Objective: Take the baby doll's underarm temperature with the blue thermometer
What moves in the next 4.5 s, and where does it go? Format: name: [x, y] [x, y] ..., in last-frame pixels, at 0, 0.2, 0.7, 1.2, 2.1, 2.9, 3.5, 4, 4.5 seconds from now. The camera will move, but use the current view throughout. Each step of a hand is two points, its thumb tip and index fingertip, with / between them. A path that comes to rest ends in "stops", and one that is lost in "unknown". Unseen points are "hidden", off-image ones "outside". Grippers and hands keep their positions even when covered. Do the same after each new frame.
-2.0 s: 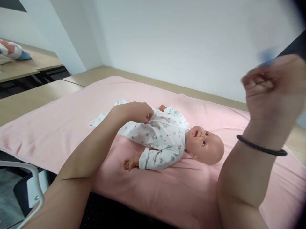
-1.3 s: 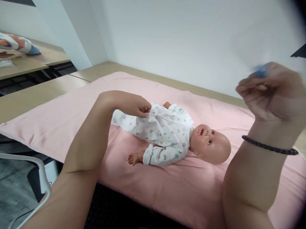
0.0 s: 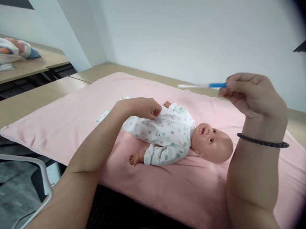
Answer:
blue and white thermometer: [203, 86] [202, 88] [303, 66] [207, 91] [205, 88] [207, 92] [201, 100] [200, 111] [201, 112]
white patterned baby onesie: [160, 130] [160, 130] [160, 130] [160, 131] [161, 137] stops
left hand: [154, 120]/[154, 119] [155, 120]/[153, 119] [152, 119]/[154, 119] [153, 120]/[156, 120] [183, 127]/[187, 127] [184, 128]/[185, 130] [184, 128]/[187, 125] [187, 129]/[184, 127] [183, 126]/[185, 127]
right hand: [234, 83]/[240, 87] [234, 80]/[241, 88] [259, 75]/[256, 81] [230, 85]/[234, 85] [237, 82]/[242, 84] [227, 83]/[228, 84] [212, 98]/[214, 99] [206, 115]/[207, 112] [208, 112]/[204, 107]

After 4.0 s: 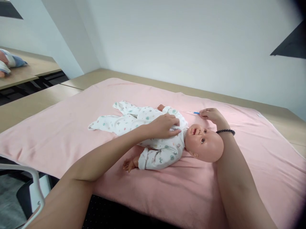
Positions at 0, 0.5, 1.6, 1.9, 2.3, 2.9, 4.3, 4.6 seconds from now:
white patterned baby onesie: [154, 141] [155, 139] [156, 138] [156, 138] [155, 138] [155, 134] stops
left hand: [180, 131]/[177, 130] [176, 128]/[178, 129] [178, 121]/[180, 123] [179, 122]/[177, 125] [177, 123]/[175, 127] [163, 125]/[165, 126] [168, 116]/[163, 122] [167, 117]/[165, 122]
right hand: [199, 116]/[200, 113] [199, 113]/[195, 108] [185, 127]/[187, 129] [184, 128]/[191, 128] [187, 127]/[191, 127] [187, 123]/[185, 124] [176, 120]/[181, 122] [176, 120]/[180, 123]

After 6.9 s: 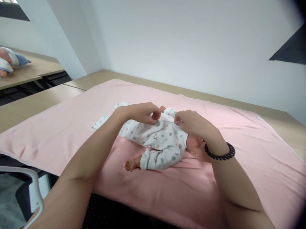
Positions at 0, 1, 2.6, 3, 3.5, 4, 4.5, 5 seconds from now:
blue and white thermometer: hidden hidden hidden hidden [194, 116] [221, 77] [182, 116] [182, 119]
right hand: [180, 123]/[179, 126] [178, 123]/[179, 127] [188, 133]/[187, 131] [193, 118]/[189, 110] [199, 119]/[197, 116] [217, 92]/[214, 95] [190, 116]/[195, 115] [191, 121]/[197, 120]

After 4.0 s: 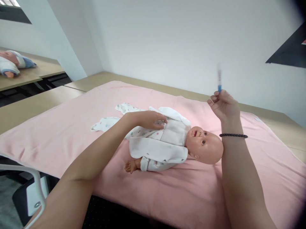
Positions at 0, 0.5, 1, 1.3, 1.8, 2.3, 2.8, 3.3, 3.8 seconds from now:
blue and white thermometer: [219, 79] [181, 118] [181, 120] stops
left hand: [163, 127]/[168, 125] [161, 130]/[170, 127] [162, 130]/[170, 127] [161, 130]/[170, 127] [161, 130]/[170, 127] [162, 130]/[170, 127] [162, 130]/[171, 127] [158, 105]/[160, 102] [157, 107]/[157, 104]
right hand: [215, 94]/[212, 97] [189, 118]/[194, 117] [190, 122]/[197, 121] [191, 123]/[196, 122] [188, 122]/[196, 120] [190, 125]/[189, 124] [189, 126]/[186, 126] [189, 118]/[185, 117] [192, 118]/[186, 116]

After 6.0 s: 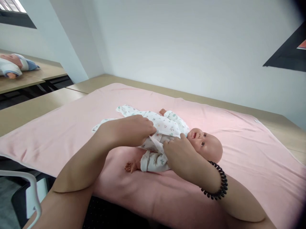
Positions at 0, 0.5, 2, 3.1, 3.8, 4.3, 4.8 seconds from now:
left hand: [142, 135]/[141, 141] [152, 118]/[149, 122] [159, 112]/[162, 113] [158, 109]/[159, 115] stops
right hand: [170, 154]/[170, 155] [172, 149]/[182, 147] unknown

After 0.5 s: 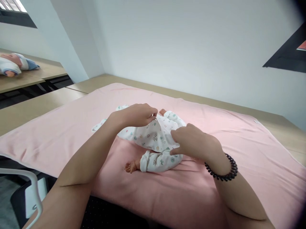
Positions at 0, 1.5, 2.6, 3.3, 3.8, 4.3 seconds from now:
left hand: [152, 118]/[149, 122] [159, 112]/[162, 113] [159, 109]/[159, 115] stops

